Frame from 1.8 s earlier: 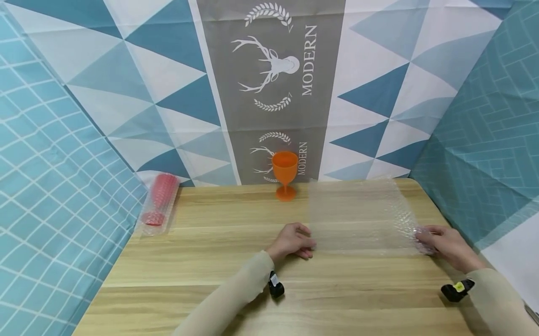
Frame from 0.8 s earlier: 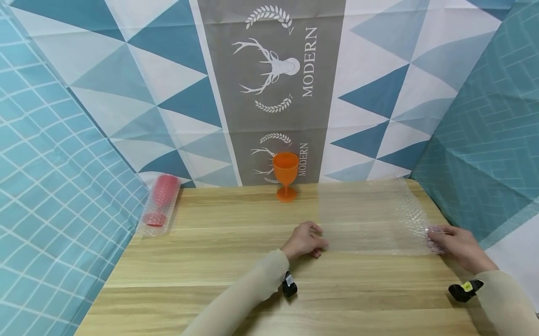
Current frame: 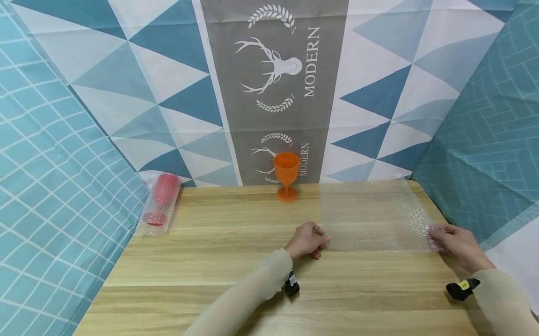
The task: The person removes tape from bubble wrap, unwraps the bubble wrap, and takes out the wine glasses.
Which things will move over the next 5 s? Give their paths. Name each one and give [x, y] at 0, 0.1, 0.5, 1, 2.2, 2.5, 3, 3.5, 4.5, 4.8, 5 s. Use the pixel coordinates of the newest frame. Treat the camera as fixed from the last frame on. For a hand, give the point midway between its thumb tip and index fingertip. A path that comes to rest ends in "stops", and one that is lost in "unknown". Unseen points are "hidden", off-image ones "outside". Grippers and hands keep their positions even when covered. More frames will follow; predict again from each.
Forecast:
pink wine glass in bubble wrap: [162, 203] [162, 203] [162, 203] [162, 203] [162, 203] [162, 203] [162, 203] [162, 203] [163, 205] [168, 206] [172, 208]
left hand: [324, 239] [324, 240] [313, 237] [282, 232] [224, 221] [206, 222] [181, 213] [159, 204] [152, 203] [159, 207] [163, 209]
right hand: [427, 231] [428, 230] [443, 219] [423, 199] [334, 217] [329, 219] [316, 226] [303, 232] [288, 246] stops

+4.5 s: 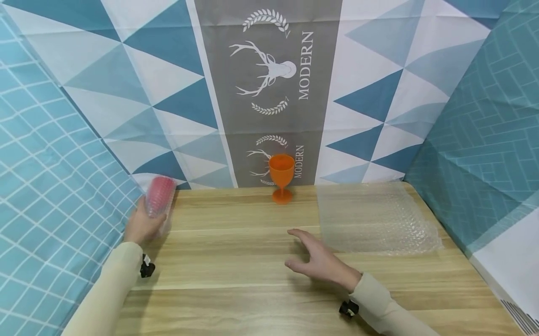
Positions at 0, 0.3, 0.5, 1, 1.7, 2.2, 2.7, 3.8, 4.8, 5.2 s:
pink wine glass in bubble wrap: [157, 207] [162, 209] [166, 211] [173, 215] [193, 222] [211, 228] [224, 232] [261, 249] [274, 259] [274, 260]
left hand: [146, 206] [153, 209] [157, 212] [165, 218] [183, 221] [202, 226] [216, 231] [255, 245] [270, 257] [264, 255]
right hand: [283, 247] [284, 250] [284, 251] [285, 253] [285, 247] [286, 239] [278, 238] [267, 226] [269, 230] [273, 232]

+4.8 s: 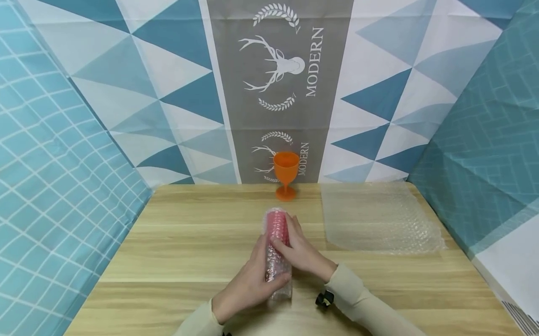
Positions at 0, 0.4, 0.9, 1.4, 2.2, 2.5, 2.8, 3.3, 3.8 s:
left hand: [274, 253] [268, 250] [260, 246] [259, 247] [265, 252] [270, 259] [273, 259] stops
right hand: [273, 226] [277, 228] [278, 233] [278, 237] [280, 240] [283, 240] [283, 234] [277, 236] [278, 238]

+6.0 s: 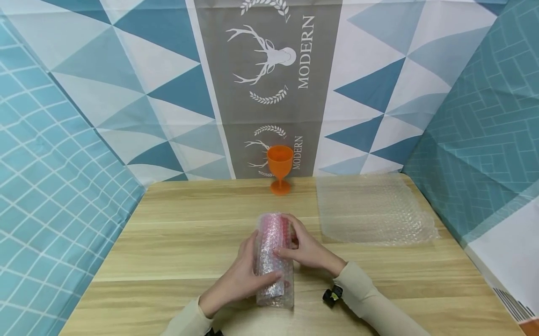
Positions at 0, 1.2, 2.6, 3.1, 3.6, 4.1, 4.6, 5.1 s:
pink wine glass in bubble wrap: [275, 259] [277, 260] [276, 265] [276, 269] [276, 270] [274, 274] stops
left hand: [263, 252] [271, 258] [270, 258] [261, 251] [259, 244] [260, 240] stops

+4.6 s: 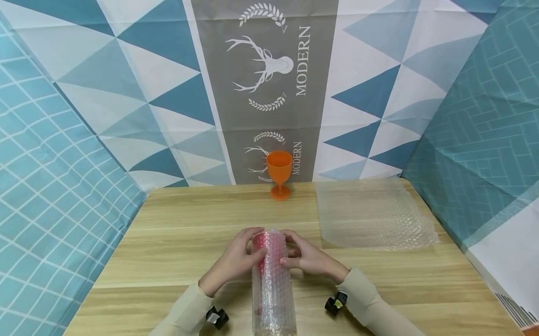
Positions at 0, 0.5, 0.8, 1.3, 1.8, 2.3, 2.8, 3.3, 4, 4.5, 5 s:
right hand: [273, 248] [273, 249] [276, 246] [272, 235] [268, 235] [273, 236] [275, 237] [279, 238] [283, 240] [287, 240] [289, 241]

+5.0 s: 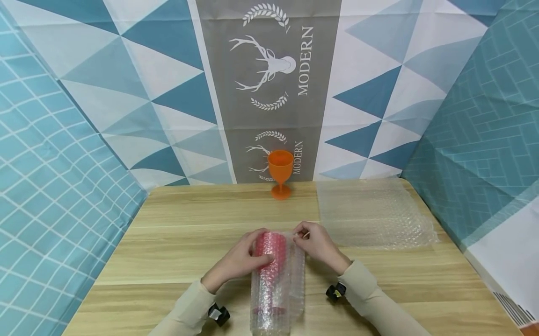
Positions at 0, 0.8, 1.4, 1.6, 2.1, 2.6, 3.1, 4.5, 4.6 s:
left hand: [265, 245] [270, 251] [273, 252] [274, 252] [276, 252] [280, 253] [280, 253] [274, 252] [274, 252]
right hand: [290, 239] [290, 243] [290, 239] [292, 237] [294, 233] [282, 229] [279, 240] [292, 237] [293, 236]

